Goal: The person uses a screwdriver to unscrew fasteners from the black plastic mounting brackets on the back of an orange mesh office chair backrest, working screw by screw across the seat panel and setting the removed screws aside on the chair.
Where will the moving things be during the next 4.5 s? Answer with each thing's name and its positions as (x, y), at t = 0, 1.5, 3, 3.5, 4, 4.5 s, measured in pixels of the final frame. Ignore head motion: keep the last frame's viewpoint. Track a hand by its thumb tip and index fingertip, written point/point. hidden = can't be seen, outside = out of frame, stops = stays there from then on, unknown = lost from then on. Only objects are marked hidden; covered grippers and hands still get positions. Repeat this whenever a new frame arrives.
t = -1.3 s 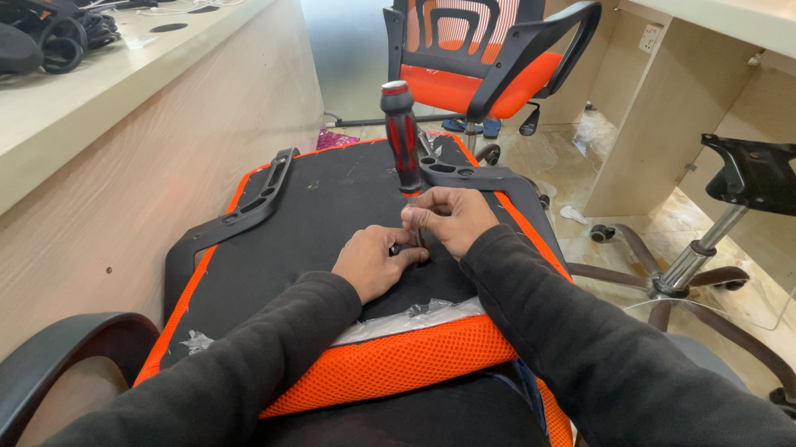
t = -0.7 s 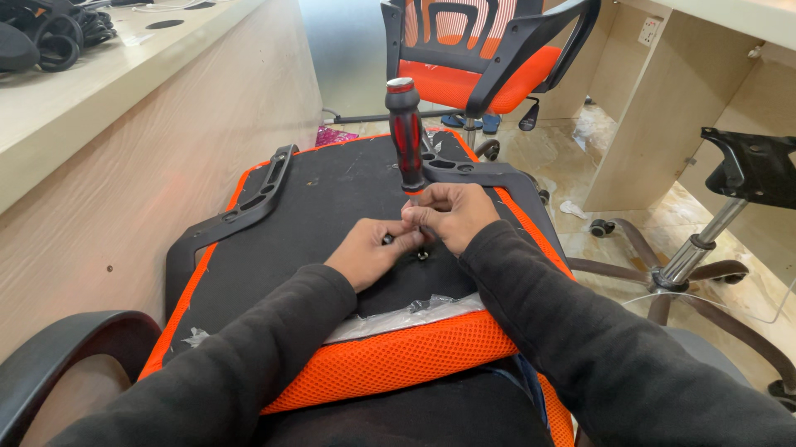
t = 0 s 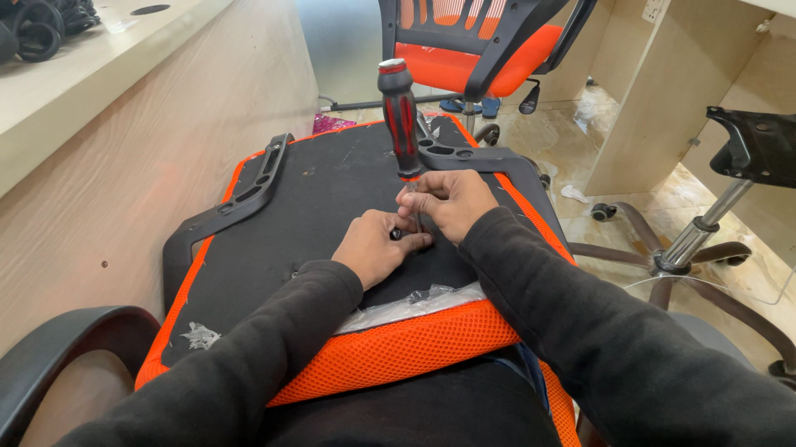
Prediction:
red and black screwdriver: (404, 144) (404, 153) (383, 107) (449, 103) (464, 124) (346, 216)
orange and black chair seat with armrests: (348, 233) (348, 233) (355, 228) (368, 219) (374, 230) (370, 235)
left hand: (427, 240)/(421, 242) (427, 243)/(426, 235) (253, 167)/(247, 171) (236, 169)/(233, 180) (259, 179)/(258, 188) (245, 190)/(255, 175)
right hand: (404, 199)/(402, 196) (415, 169)/(398, 164) (387, 120)/(402, 121) (445, 120)/(469, 121) (460, 144)/(483, 140) (351, 221)/(345, 206)

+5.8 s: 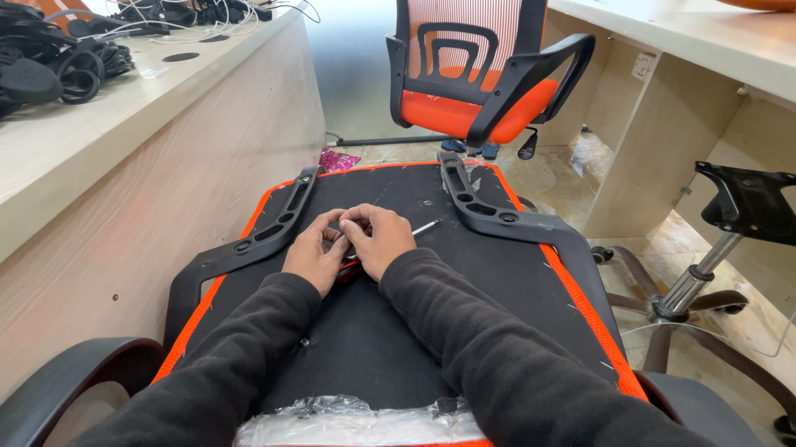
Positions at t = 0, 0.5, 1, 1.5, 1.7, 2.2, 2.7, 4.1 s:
small black bolt: (338, 231) (333, 232) (333, 228) (325, 232) (324, 230) (330, 223) (325, 225) (263, 221)
left hand: (349, 238)/(346, 214) (346, 238)/(340, 217) (343, 235)/(343, 218) (337, 235)/(337, 224) (337, 233)/(336, 222) (336, 229)/(340, 220) (325, 231)/(329, 223) (222, 215)/(218, 232)
right hand: (344, 222)/(345, 218) (340, 224)/(339, 218) (341, 221)/(341, 215) (332, 225)/(331, 220) (331, 222)/(332, 217) (336, 212)/(337, 210) (333, 221)/(333, 216) (266, 209)/(272, 202)

